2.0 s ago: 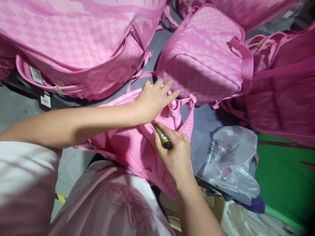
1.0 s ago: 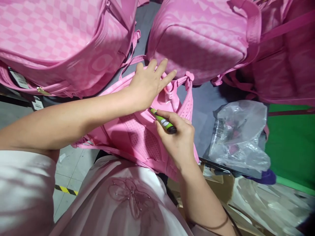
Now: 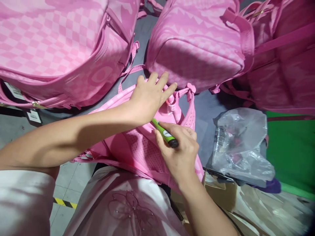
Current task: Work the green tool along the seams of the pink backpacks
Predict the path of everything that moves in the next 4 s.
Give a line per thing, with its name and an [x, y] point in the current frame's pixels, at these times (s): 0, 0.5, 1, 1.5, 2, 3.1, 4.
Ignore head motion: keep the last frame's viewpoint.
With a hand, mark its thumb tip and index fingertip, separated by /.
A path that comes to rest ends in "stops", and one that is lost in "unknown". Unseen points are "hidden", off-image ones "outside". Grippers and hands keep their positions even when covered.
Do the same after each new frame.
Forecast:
green pen-shaped tool: [164, 133] [166, 135] [156, 142] [154, 139] [144, 131] [141, 123] [140, 123]
pink patterned backpack: [143, 143] [143, 143] [147, 150] [147, 151] [141, 146] stops
left hand: [157, 106]/[176, 83] [154, 103]/[176, 83] [131, 113]/[162, 71] [128, 110]/[153, 73] [124, 110]/[149, 74] [121, 107]/[147, 75] [122, 106]/[147, 74]
right hand: [159, 131]/[159, 127] [159, 133]/[158, 126] [153, 139]/[149, 133] [150, 136]/[146, 128] [137, 131]/[135, 122] [134, 124]/[133, 114] [136, 121]/[132, 112]

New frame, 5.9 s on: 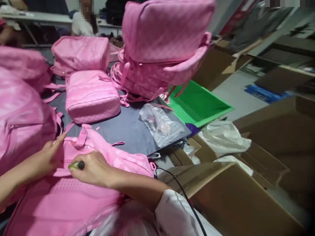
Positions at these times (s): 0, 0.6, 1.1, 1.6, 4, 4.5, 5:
green pen-shaped tool: [77, 165] [171, 132] [169, 138] [158, 158] hidden [141, 97] [155, 117]
pink patterned backpack: [81, 187] [84, 185] [87, 184] [97, 188] [127, 155] [80, 44] [82, 83]
pink patterned backpack: [22, 125] [22, 125] [22, 125] [22, 125] [22, 125] [22, 125] outside
right hand: [72, 166]/[71, 165] [169, 133]/[170, 133] [171, 137]/[170, 137] [151, 150]/[147, 146] unknown

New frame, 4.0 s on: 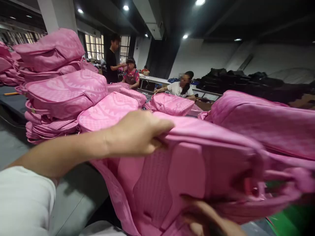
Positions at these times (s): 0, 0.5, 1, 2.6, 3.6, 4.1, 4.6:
green pen-shaped tool: hidden [215, 153] [222, 182] hidden [176, 188] [178, 183] [172, 181]
pink patterned backpack: [187, 174] [183, 104] [164, 120] stops
pink patterned backpack: [108, 110] [108, 110] [111, 117] [139, 193] [143, 171] [139, 166] [139, 165]
left hand: [163, 145]/[163, 138] [177, 117]/[186, 112] [128, 131]/[122, 118] [128, 207]/[127, 196] [155, 166]/[153, 158] [157, 170]/[154, 169] [156, 169]/[153, 170]

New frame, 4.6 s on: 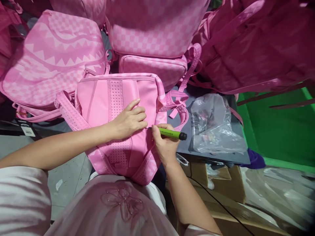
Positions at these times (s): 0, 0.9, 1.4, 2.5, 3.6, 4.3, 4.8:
green pen-shaped tool: [168, 133] hidden hidden [151, 165] [155, 135] [151, 130] [152, 130]
pink patterned backpack: [121, 126] [129, 118] [124, 190] [132, 161] [129, 142] stops
left hand: [146, 123]/[141, 124] [141, 121]/[145, 118] [146, 166]/[142, 152] [135, 117]/[154, 93] [140, 111]/[155, 89] [140, 109]/[155, 87] [140, 105]/[155, 87]

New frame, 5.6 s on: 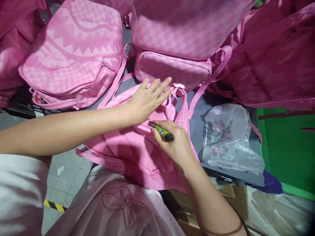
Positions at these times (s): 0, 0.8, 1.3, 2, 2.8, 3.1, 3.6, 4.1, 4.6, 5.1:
green pen-shaped tool: [161, 132] [152, 127] [145, 126] [130, 124] [125, 120] [124, 120] [121, 120] [117, 118] [122, 119] [245, 167]
pink patterned backpack: [140, 144] [146, 149] [147, 149] [139, 148] [136, 145] [136, 145] [136, 145] [136, 145] [118, 144] [129, 147]
left hand: [152, 112]/[173, 88] [132, 108]/[160, 83] [121, 108]/[141, 78] [108, 110]/[117, 81] [109, 108]/[118, 81] [109, 107]/[118, 81] [109, 109]/[118, 82] [109, 107]/[117, 81] [111, 102]/[116, 76] [121, 107]/[126, 80]
right hand: [154, 130]/[150, 124] [144, 124]/[141, 117] [138, 125]/[136, 119] [121, 123]/[120, 118] [119, 119]/[116, 112] [117, 119]/[115, 112] [115, 119]/[113, 113] [113, 118]/[111, 113] [119, 116]/[119, 118] [244, 164]/[242, 163]

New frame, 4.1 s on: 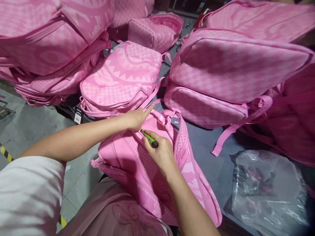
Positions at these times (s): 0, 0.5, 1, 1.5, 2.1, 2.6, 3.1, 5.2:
green pen-shaped tool: [150, 139] [155, 142] outside outside outside [232, 206] [189, 154] hidden
pink patterned backpack: [153, 167] [140, 162] [151, 169] [150, 169] [169, 193] [169, 193] [155, 180] hidden
small black and pink card: hidden hidden hidden hidden [263, 231] [191, 179] [167, 147] hidden
left hand: [141, 126]/[154, 105] [144, 121]/[154, 101] [154, 129]/[164, 107] [152, 128]/[164, 107] [195, 159]/[209, 137] [179, 189]/[180, 192] [141, 141]/[136, 124] unknown
right hand: [146, 138]/[143, 132] [154, 139]/[152, 140] outside unknown

